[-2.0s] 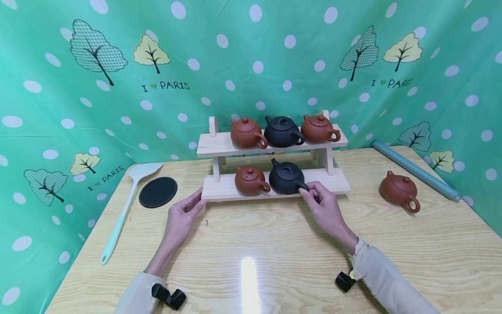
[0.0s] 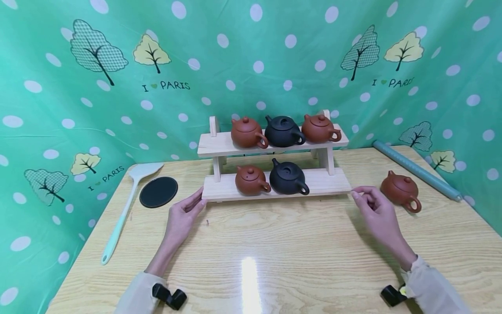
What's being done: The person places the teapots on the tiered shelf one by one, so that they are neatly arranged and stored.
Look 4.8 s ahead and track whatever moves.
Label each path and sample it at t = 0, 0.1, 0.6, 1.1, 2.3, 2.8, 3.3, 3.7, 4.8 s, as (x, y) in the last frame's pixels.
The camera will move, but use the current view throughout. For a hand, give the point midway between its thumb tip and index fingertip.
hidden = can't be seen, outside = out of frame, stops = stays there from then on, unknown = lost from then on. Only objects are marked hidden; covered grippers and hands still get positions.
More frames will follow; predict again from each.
right hand: (353, 193) (357, 194) (376, 196) (391, 198) (421, 199) (423, 202) (417, 205) (416, 205) (412, 204)

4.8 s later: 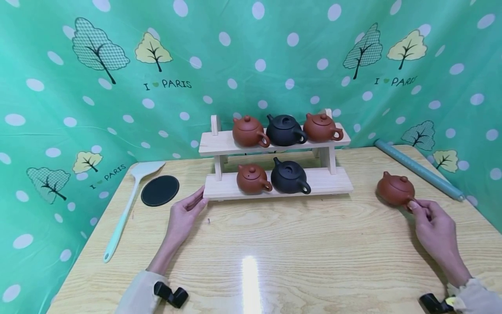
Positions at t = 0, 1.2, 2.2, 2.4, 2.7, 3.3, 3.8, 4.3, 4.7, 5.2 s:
reddish-brown clay teapot: (396, 189) (383, 184) (369, 182) (365, 181) (360, 180) (351, 178) (344, 177) (337, 176) (333, 176) (329, 176)
right hand: (414, 204) (401, 200) (387, 198) (384, 198) (378, 197) (367, 194) (360, 192) (354, 191) (350, 191) (344, 189)

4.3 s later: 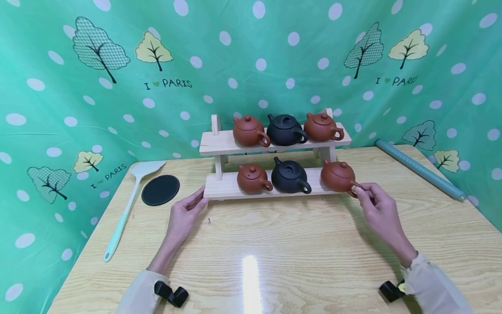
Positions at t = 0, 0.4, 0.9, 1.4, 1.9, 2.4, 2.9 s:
reddish-brown clay teapot: (338, 176) (334, 176) (329, 175) (326, 174) stops
right hand: (354, 191) (351, 191) (345, 189) (340, 187) stops

